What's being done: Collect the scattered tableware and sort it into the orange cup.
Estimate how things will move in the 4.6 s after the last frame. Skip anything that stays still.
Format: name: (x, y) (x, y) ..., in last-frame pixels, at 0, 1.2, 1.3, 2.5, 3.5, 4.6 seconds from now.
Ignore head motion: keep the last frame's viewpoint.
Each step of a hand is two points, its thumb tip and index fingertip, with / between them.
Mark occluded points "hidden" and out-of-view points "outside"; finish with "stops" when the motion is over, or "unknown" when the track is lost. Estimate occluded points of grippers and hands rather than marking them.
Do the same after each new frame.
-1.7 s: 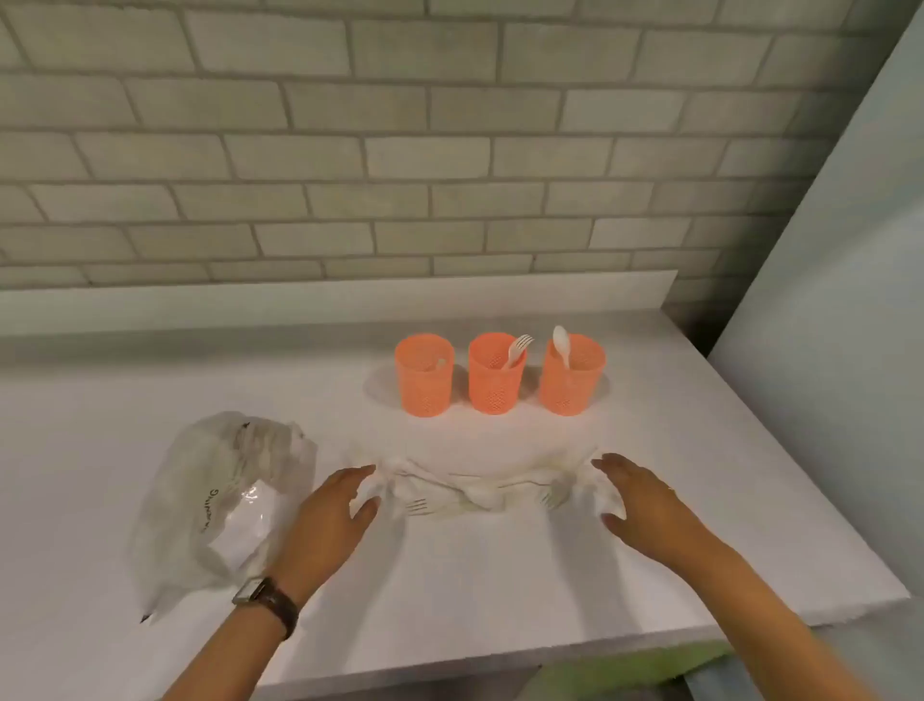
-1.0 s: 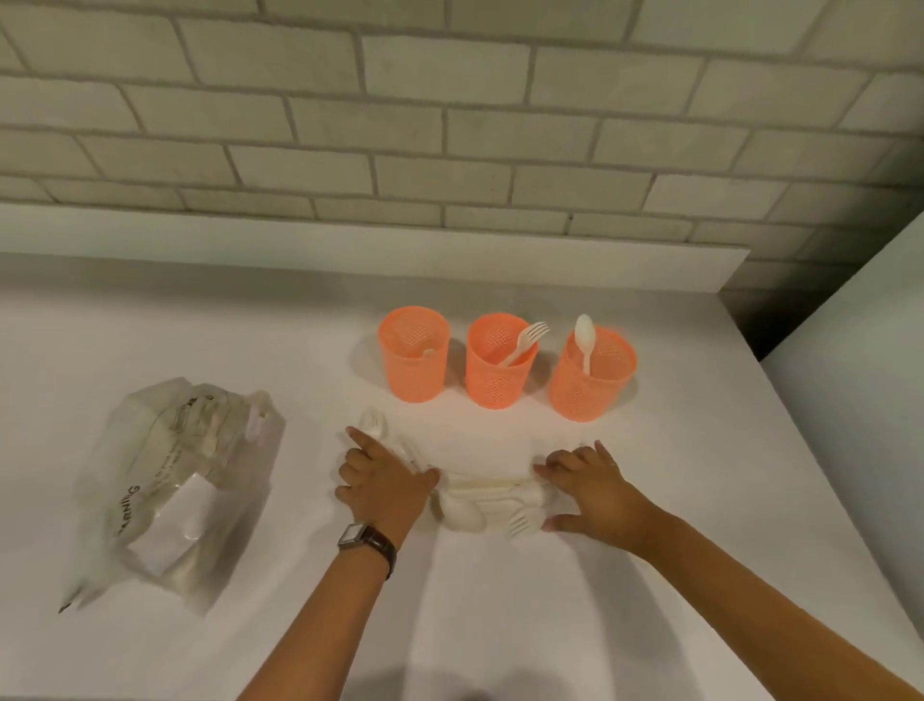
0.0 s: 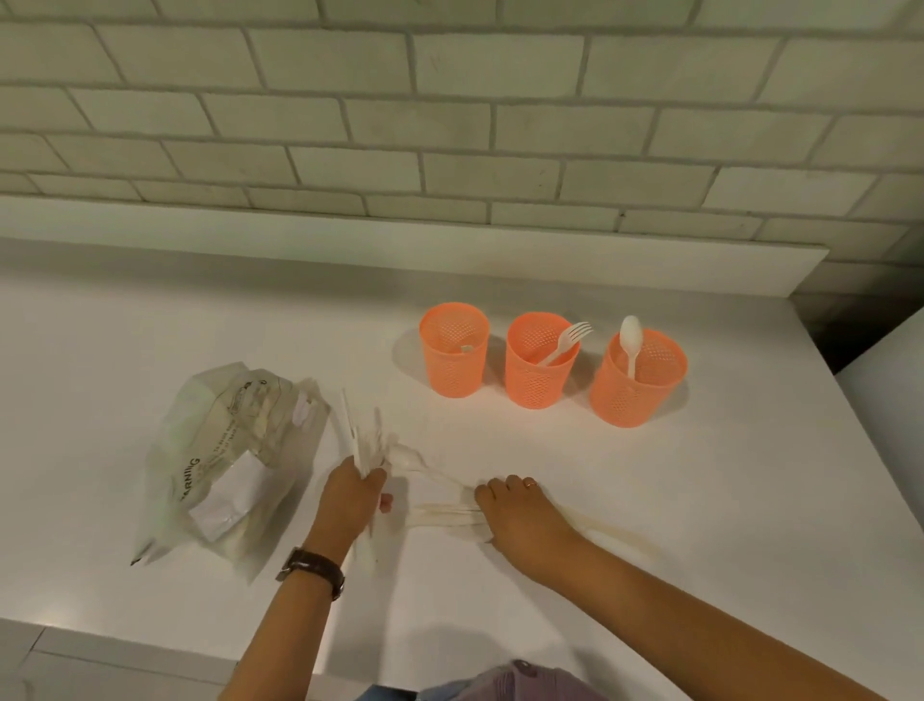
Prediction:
bunch of white plastic cutlery: (498, 516) (568, 507) (561, 505) (509, 458) (516, 443) (530, 434)
small bunch of white plastic cutlery: (364, 465) (410, 472) (392, 494) (400, 489) (466, 458) hidden
left hand: (381, 465)/(384, 466) (418, 502)/(411, 499) (407, 487)/(407, 507) (425, 453)/(435, 445) (496, 378)/(523, 403) (457, 362)/(447, 378)
right hand: (509, 582)/(497, 529) (591, 531)/(601, 519) (596, 525)/(600, 517) (488, 460)/(483, 444) (469, 432)/(461, 395) (493, 415)/(500, 443)

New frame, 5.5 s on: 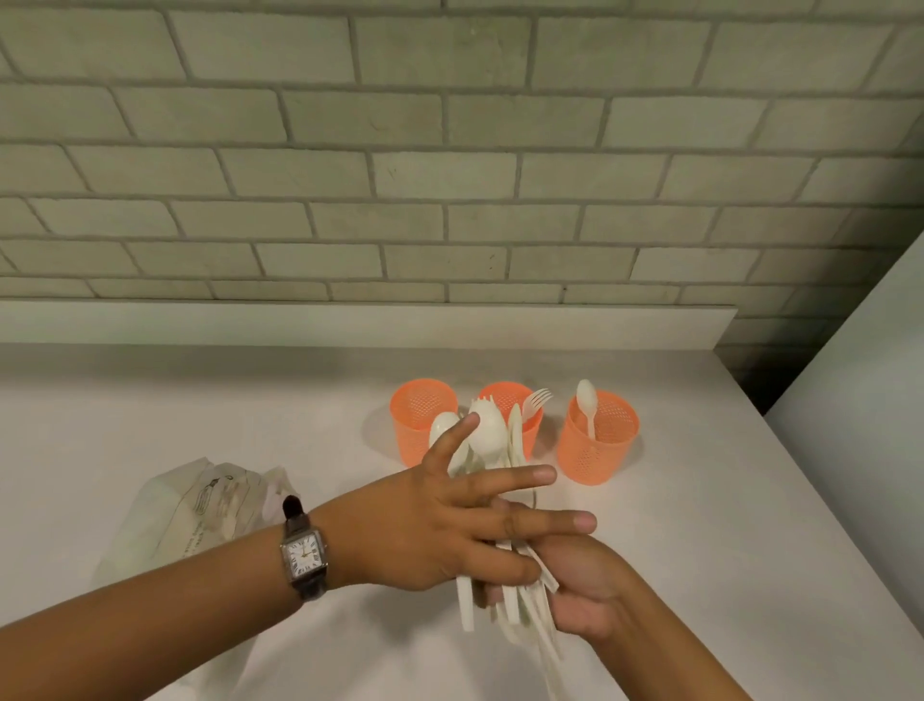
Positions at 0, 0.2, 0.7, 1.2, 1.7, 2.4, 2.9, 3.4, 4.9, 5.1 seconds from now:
bunch of white plastic cutlery: (508, 520) (520, 504) (571, 438) (544, 471) (549, 504) (733, 506) (747, 481) (684, 501) (661, 501) (646, 495)
few white plastic spoons: (469, 484) (495, 475) (571, 407) (523, 456) (517, 484) (598, 372) (629, 404) stops
white plastic fork: hidden hidden hidden (560, 481) (555, 519) (740, 512) (754, 479) (706, 499) (685, 500) (667, 494)
left hand: (508, 514)/(536, 542) (483, 496)/(518, 522) (446, 498)/(483, 486) (462, 475)/(493, 468) (536, 495)/(524, 516) (601, 374)/(612, 378) (632, 420)/(638, 404) (649, 490)/(657, 491) (634, 491)/(633, 482) (610, 476)/(616, 480)
right hand: (475, 503)/(443, 500) (475, 483)/(451, 481) (525, 427)/(521, 426) (487, 481)/(492, 499) (489, 528)/(492, 529) (678, 498)/(674, 513) (697, 477)/(681, 488) (646, 497)/(608, 509) (623, 496)/(585, 482) (610, 491)/(572, 489)

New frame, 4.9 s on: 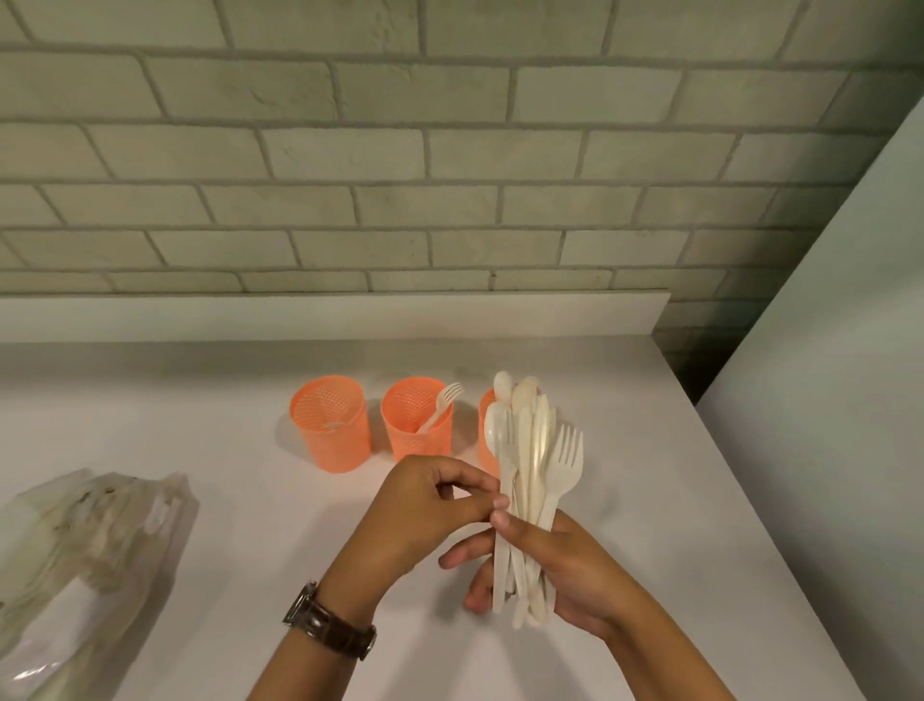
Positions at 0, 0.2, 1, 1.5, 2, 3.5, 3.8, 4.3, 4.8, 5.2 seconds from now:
bunch of white plastic cutlery: (528, 509) (518, 501) (567, 491) (561, 487) (588, 505) (558, 503) (545, 491) (409, 502) (327, 520) (439, 510)
white plastic fork: (507, 491) (497, 485) (409, 377) (428, 392) stops
white plastic spoon: (498, 484) (488, 480) (539, 467) (530, 461) (473, 379) (541, 398) hidden hidden hidden hidden
white plastic fork: hidden hidden (566, 459) (558, 456) (572, 469) (407, 376) (409, 389) stops
white plastic fork: (549, 509) (538, 501) (580, 494) (575, 489) (602, 509) (567, 498) (553, 491) (414, 495) (306, 485) (344, 365)
white plastic spoon: hidden hidden hidden hidden hidden hidden hidden hidden (340, 531) (445, 535)
left hand: (506, 497)/(504, 489) (484, 482)/(489, 486) (413, 376)/(415, 382) (479, 433)/(480, 448) (479, 378)/(477, 379) (406, 377)/(409, 373) (415, 388)/(408, 388) (404, 499)/(391, 496) (305, 489)/(304, 496) (342, 362)/(346, 363)
right hand: (482, 507)/(451, 491) (476, 500)/(445, 497) (527, 482)/(494, 482) (515, 481)/(479, 490) (546, 485)/(498, 497) (518, 492)/(478, 515) (501, 487)/(465, 507) (368, 518)/(358, 492) (300, 495)/(292, 515) (418, 488)/(399, 503)

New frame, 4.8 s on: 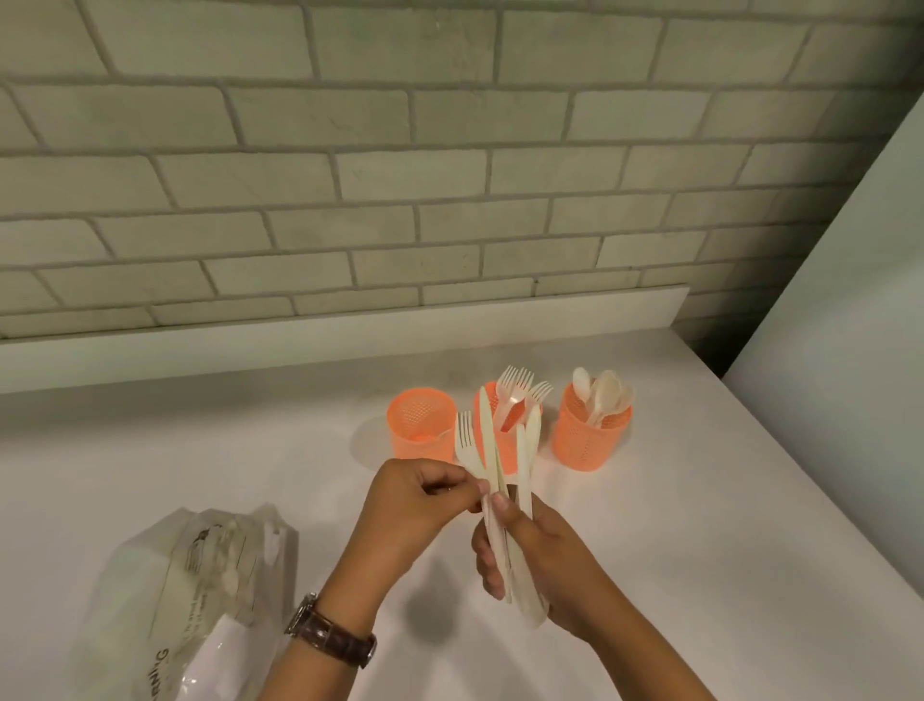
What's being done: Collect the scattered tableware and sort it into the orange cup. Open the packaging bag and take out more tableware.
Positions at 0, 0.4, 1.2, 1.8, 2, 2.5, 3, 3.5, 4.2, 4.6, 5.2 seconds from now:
bunch of white plastic cutlery: (511, 513) (591, 494) (571, 492) (559, 498) (565, 499) hidden hidden hidden hidden hidden hidden
white plastic fork: (478, 484) (483, 372) (489, 397) stops
pair of white plastic knives: hidden hidden (542, 474) (483, 466) (407, 357) (436, 397) stops
white plastic knife: hidden hidden hidden hidden hidden (520, 485) (513, 499) (384, 371) (442, 402) stops
white plastic spoon: (527, 520) (602, 516) (583, 506) (562, 515) (571, 517) (567, 514) (554, 511) (590, 518) (634, 435) (612, 366) (596, 397)
left hand: (482, 487)/(488, 492) (487, 366)/(494, 366) (529, 466)/(553, 452) (452, 450)/(476, 438) (404, 380)/(428, 376) (416, 411)/(387, 387) (502, 489)/(524, 480) (392, 383)/(383, 377) (456, 439)/(473, 441) (474, 490)/(497, 487) (243, 541)/(271, 534)
right hand: (486, 492)/(467, 515) (566, 477)/(549, 494) (542, 470)/(510, 503) (525, 471)/(486, 493) (534, 473)/(508, 486) (532, 488)/(525, 493) (530, 473)/(499, 499) (572, 489)/(573, 459) (610, 451)/(603, 470) (597, 382)/(615, 410) (436, 538)/(431, 551)

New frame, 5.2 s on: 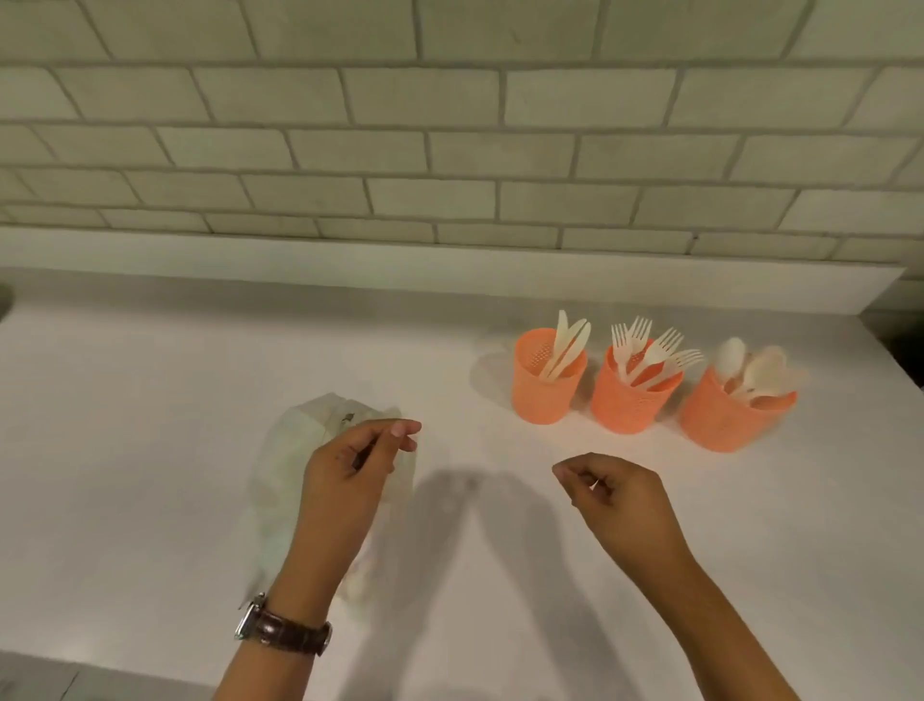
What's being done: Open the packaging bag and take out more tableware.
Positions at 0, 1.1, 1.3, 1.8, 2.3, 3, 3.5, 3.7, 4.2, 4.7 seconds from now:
translucent zip bag of cutlery: (296, 470) (252, 456) (218, 448) (238, 421) (156, 423) (189, 429) (203, 446) (206, 442) (215, 446) (208, 454)
left hand: (395, 422)/(419, 423) (241, 393)/(253, 367) (238, 377)/(249, 366) (160, 379)/(167, 361) (110, 317)/(86, 253) (40, 296)/(30, 296) (55, 382)/(45, 320) (76, 403)/(57, 347) (133, 406)/(147, 412) (63, 366)/(161, 370)
right hand: (557, 470)/(550, 479) (378, 442)/(363, 440) (377, 367)/(402, 317) (370, 337)/(385, 316) (103, 315)/(116, 296) (344, 335)/(346, 334) (347, 379)/(357, 361) (367, 350)/(360, 360) (255, 400)/(300, 379) (298, 442)/(314, 435)

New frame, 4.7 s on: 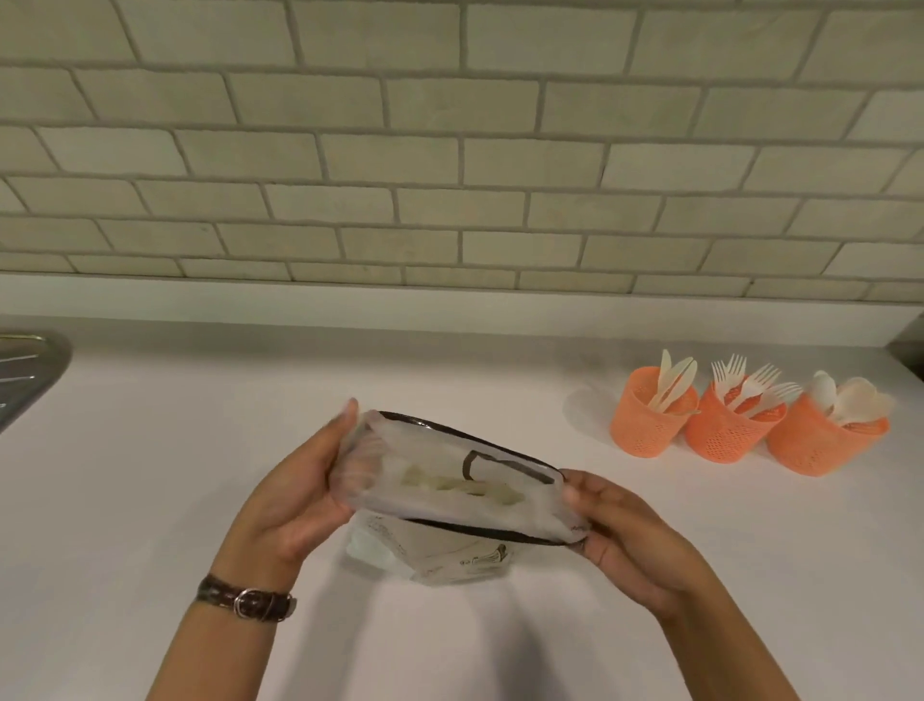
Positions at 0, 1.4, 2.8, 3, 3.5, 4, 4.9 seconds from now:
translucent zip bag of cutlery: (450, 499) (439, 523) (447, 517) (440, 506) (446, 537) (452, 521) (449, 490)
left hand: (361, 418)/(394, 418) (328, 516)/(344, 510) (363, 513)/(377, 438) (364, 519)/(395, 444) (376, 528)/(407, 498) (373, 457)/(390, 480) (412, 529)/(407, 426)
right hand: (556, 482)/(530, 476) (549, 494)/(548, 490) (545, 483)/(531, 488) (534, 486)/(512, 461) (523, 496)/(513, 496) (517, 445)/(500, 456) (531, 501)/(507, 424)

